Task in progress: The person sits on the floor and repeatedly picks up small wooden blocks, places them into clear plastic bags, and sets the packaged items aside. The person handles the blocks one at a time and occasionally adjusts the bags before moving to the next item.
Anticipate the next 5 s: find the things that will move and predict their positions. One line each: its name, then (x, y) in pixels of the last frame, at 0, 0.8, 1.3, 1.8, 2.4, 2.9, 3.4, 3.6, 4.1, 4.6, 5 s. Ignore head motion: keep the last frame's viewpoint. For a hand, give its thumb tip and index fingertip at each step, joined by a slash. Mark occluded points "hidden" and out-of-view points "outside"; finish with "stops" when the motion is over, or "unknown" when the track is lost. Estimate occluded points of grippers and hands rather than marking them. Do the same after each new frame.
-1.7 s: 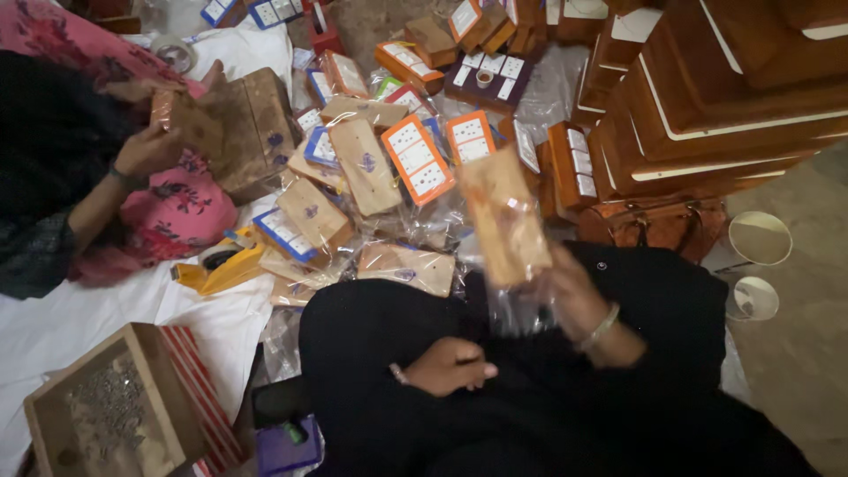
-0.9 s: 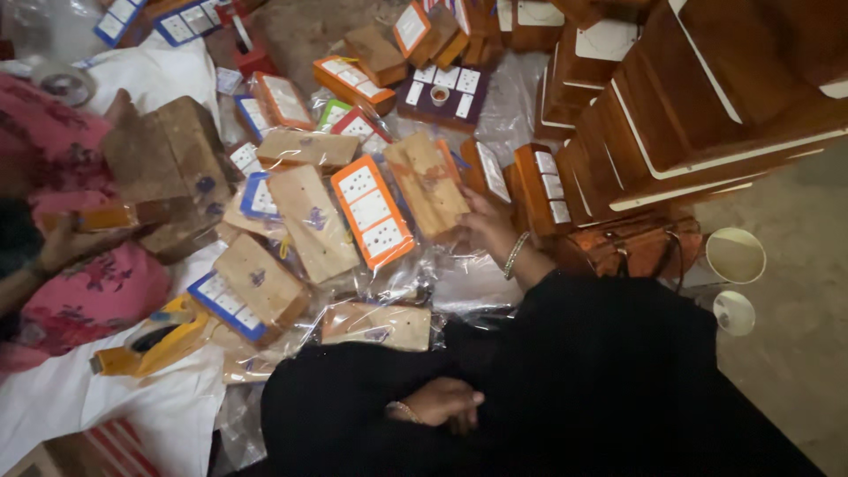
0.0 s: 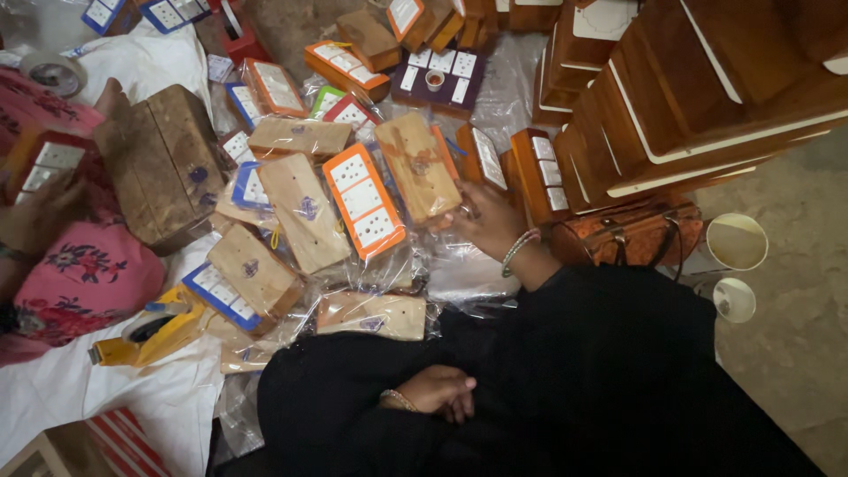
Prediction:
bagged wooden switch box: (417, 166) (402, 135) (382, 117) stops
wooden switch box with maroon and white face: (482, 159) (482, 159) (482, 159) (478, 156) (496, 156) (479, 320) (451, 401) (450, 396) (452, 394) (452, 380) (449, 367)
left hand: (471, 382)/(467, 400) (473, 380)/(468, 401) (471, 379)/(468, 399) (470, 378)/(466, 398) (467, 373)/(464, 392) (433, 343)/(440, 330) (442, 385)/(424, 349) (443, 388)/(426, 360) (451, 380)/(431, 349) (440, 370)/(428, 347) (428, 373)/(421, 346)
right hand: (448, 216)/(458, 177) (454, 165)/(445, 149) (493, 192)/(486, 175) (472, 184)/(490, 165) (526, 149)/(506, 143) (542, 334)/(492, 319) (548, 337)/(541, 326) (518, 319)/(521, 285) (508, 317)/(512, 291) (508, 287)/(509, 282) (508, 282)/(505, 276)

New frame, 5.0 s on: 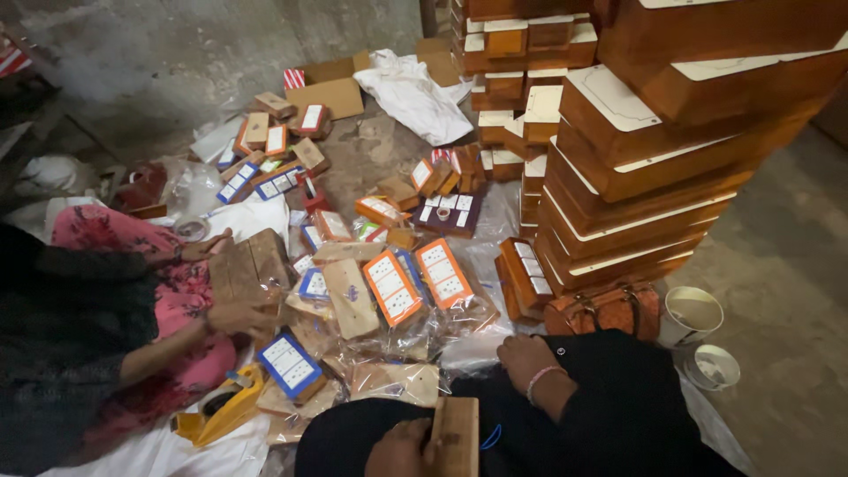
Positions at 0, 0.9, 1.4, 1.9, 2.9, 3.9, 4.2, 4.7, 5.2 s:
clear plastic bag: (474, 352) (473, 433) (447, 444) (451, 440) outside outside outside outside outside
left hand: (436, 442)/(431, 417) (463, 436)/(454, 428) (433, 443)/(428, 427) (416, 424)/(412, 412) (478, 461)/(471, 447) (486, 468)/(473, 474) (486, 472)/(475, 474) outside/(488, 475) outside
right hand: (506, 362)/(504, 358) (469, 442)/(468, 436) (482, 432)/(477, 425) (501, 440)/(491, 417) (497, 468)/(488, 452) (492, 452)/(487, 452) (494, 445)/(485, 445) (496, 442)/(513, 456) (540, 443)/(527, 461)

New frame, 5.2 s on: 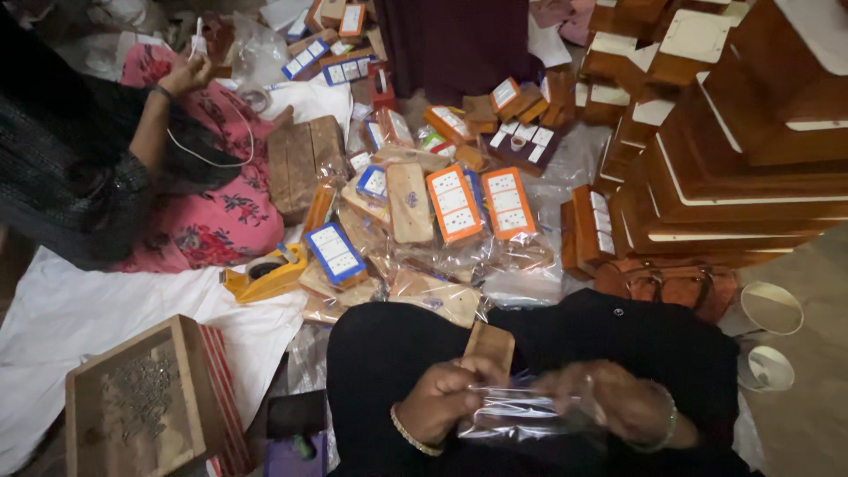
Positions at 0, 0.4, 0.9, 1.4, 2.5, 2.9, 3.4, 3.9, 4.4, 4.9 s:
wooden switch box with maroon and white face: (488, 352) (488, 352) (488, 352) (488, 352) (482, 373) (495, 357) (501, 348) (500, 349) (499, 363) (517, 381)
clear plastic bag: (527, 411) (514, 393) (516, 422) (577, 440) (515, 452) (542, 439) (512, 417) (516, 382) (509, 365) (535, 398)
left hand: (477, 401)/(486, 409) (476, 391)/(480, 400) (480, 410)/(474, 414) (516, 434)/(527, 447) (466, 411)/(462, 416) (487, 395)/(484, 395) (466, 388)/(470, 395) (467, 378)/(468, 374) (464, 361)/(464, 367) (468, 375)/(466, 376)
right hand: (591, 385)/(572, 397) (546, 395)/(539, 400) (544, 418)/(542, 423) (604, 388)/(592, 382) (523, 434)/(516, 429) (542, 403)/(531, 404) (525, 377)/(524, 375) (540, 343)/(529, 354) (524, 356)/(516, 352) (530, 365)/(529, 351)

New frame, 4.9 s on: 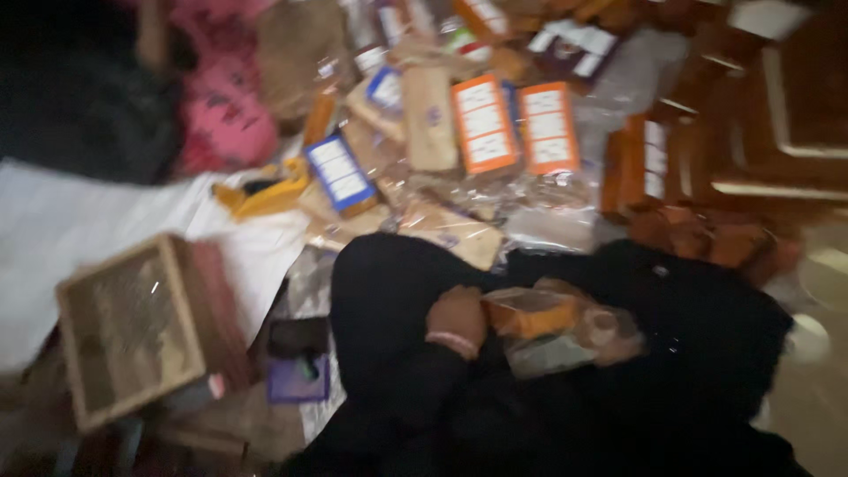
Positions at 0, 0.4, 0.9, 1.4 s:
wooden switch box with maroon and white face: (530, 314) (515, 318) (545, 299) (552, 293)
clear plastic bag: (546, 331) (517, 324) (544, 304) (552, 306)
left hand: (480, 303)/(476, 304) (474, 288)/(472, 287) (520, 326)/(519, 330) (567, 374)/(556, 370)
right hand: (544, 296)/(546, 281) (523, 302)/(522, 275) (579, 305)/(544, 307) (595, 325)/(565, 314)

